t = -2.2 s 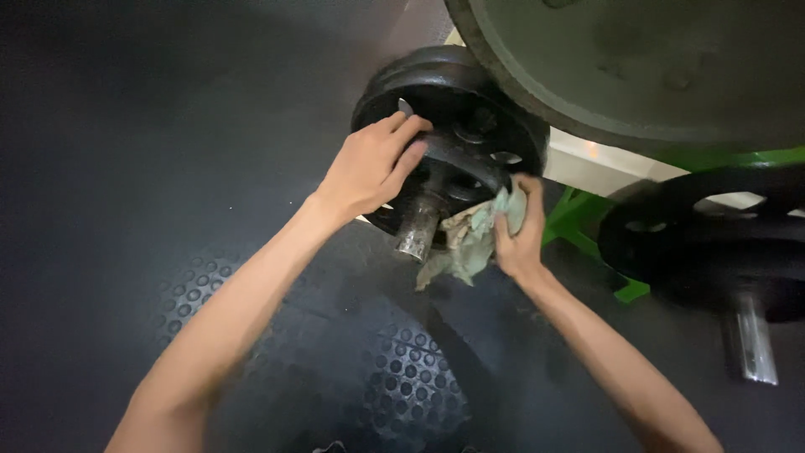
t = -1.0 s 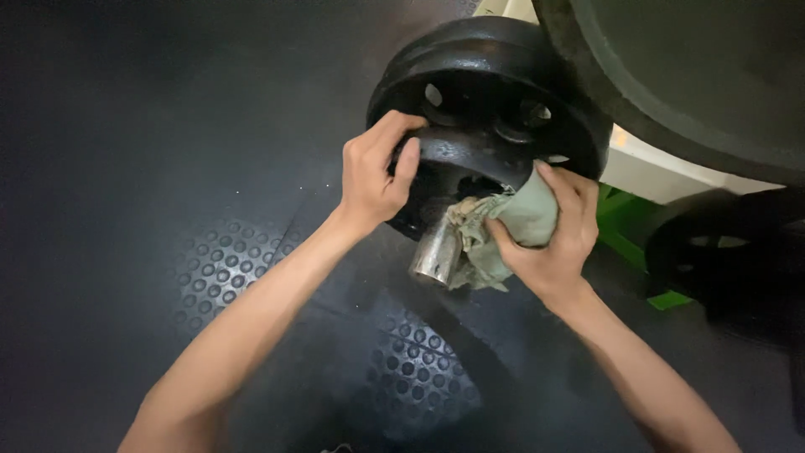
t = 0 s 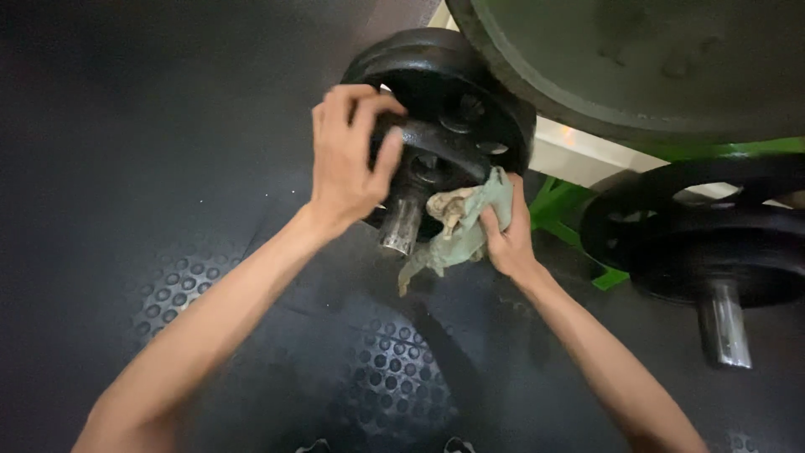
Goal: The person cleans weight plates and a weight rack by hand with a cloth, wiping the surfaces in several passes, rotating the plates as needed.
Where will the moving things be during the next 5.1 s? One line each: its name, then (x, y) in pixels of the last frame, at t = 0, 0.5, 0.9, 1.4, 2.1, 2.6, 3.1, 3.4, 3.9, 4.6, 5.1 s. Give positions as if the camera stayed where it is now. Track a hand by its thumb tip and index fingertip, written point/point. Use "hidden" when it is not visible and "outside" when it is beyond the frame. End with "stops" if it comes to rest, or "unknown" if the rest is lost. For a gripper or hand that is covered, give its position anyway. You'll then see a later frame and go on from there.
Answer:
pale green cleaning cloth: (465, 223) (499, 307) (486, 348) (496, 330) (519, 268) (482, 299) (477, 280) (442, 296) (442, 293) (471, 312) (464, 281)
left hand: (403, 135)/(398, 116) (470, 337)/(462, 301) (460, 337)/(464, 302) (470, 292)/(474, 270) (479, 313)/(468, 270) (464, 308)/(466, 286) (455, 288)/(457, 294) (447, 281)/(455, 283) (440, 269)/(450, 270) (454, 287)/(465, 292) (448, 295)/(435, 289)
right hand: (482, 205)/(492, 180) (484, 295)/(500, 293) (492, 360)/(486, 341) (503, 329)/(508, 330) (527, 281)/(534, 265) (524, 275)/(502, 270) (510, 280)/(508, 258) (494, 328)/(474, 322) (497, 297)/(497, 270) (488, 304)/(481, 288) (489, 275)/(492, 267)

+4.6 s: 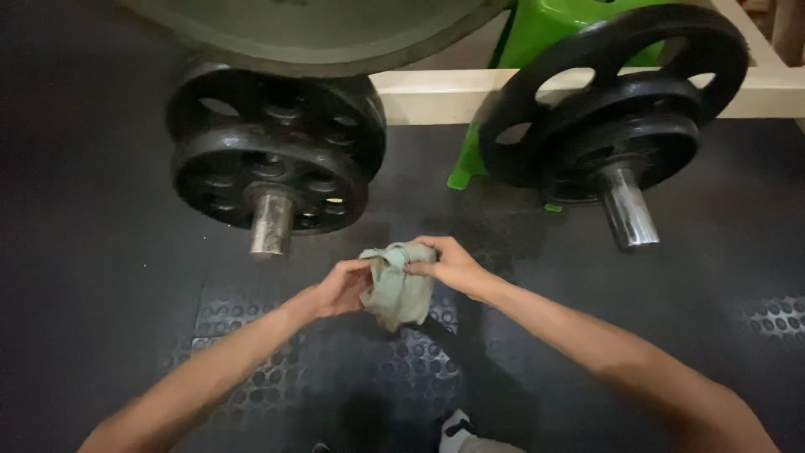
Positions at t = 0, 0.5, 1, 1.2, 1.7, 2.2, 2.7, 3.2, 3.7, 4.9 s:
pale green cleaning cloth: (399, 282) (388, 255) (397, 260) (400, 264) (412, 267) (424, 227) (439, 165) (287, 172) (307, 159) (373, 138)
small black weight plate with round holes: (270, 182) (270, 182) (270, 182) (270, 182) (270, 182) (270, 182) (270, 182) (265, 188) (286, 182) (312, 179)
left hand: (375, 264)/(398, 265) (376, 274)/(373, 272) (373, 268)/(375, 238) (380, 261)/(383, 227) (392, 266)/(383, 217) (400, 227)/(402, 219) (367, 200)/(365, 166) (231, 165)/(213, 128) (240, 157)/(226, 123) (224, 130)/(226, 131)
right hand: (404, 269)/(399, 256) (403, 241)/(410, 232) (405, 272)/(401, 240) (409, 272)/(393, 233) (421, 265)/(420, 263) (429, 220)/(413, 205) (440, 172)/(451, 138) (287, 222)/(280, 145) (296, 181)/(303, 132) (362, 129)/(348, 138)

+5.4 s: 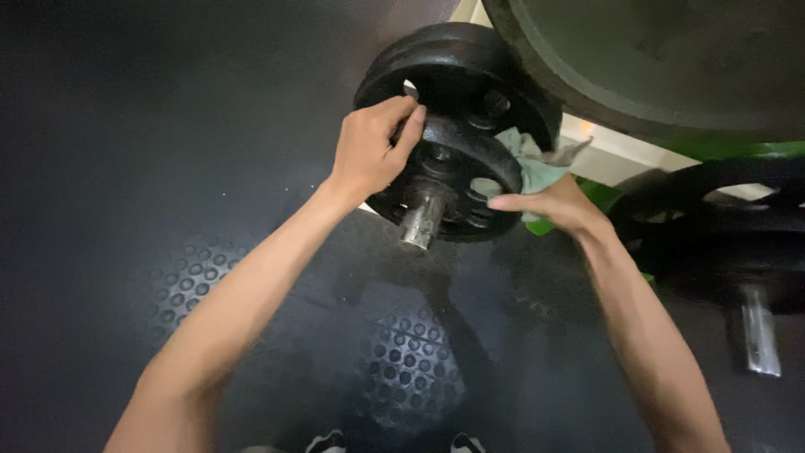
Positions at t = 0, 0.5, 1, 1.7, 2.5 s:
pale green cleaning cloth: (536, 164) (527, 165) (500, 225) (483, 250) (540, 191)
right hand: (500, 204)/(505, 154) (494, 204)/(489, 157) (492, 213)/(506, 186) (497, 269)/(489, 241) (500, 201)/(505, 182)

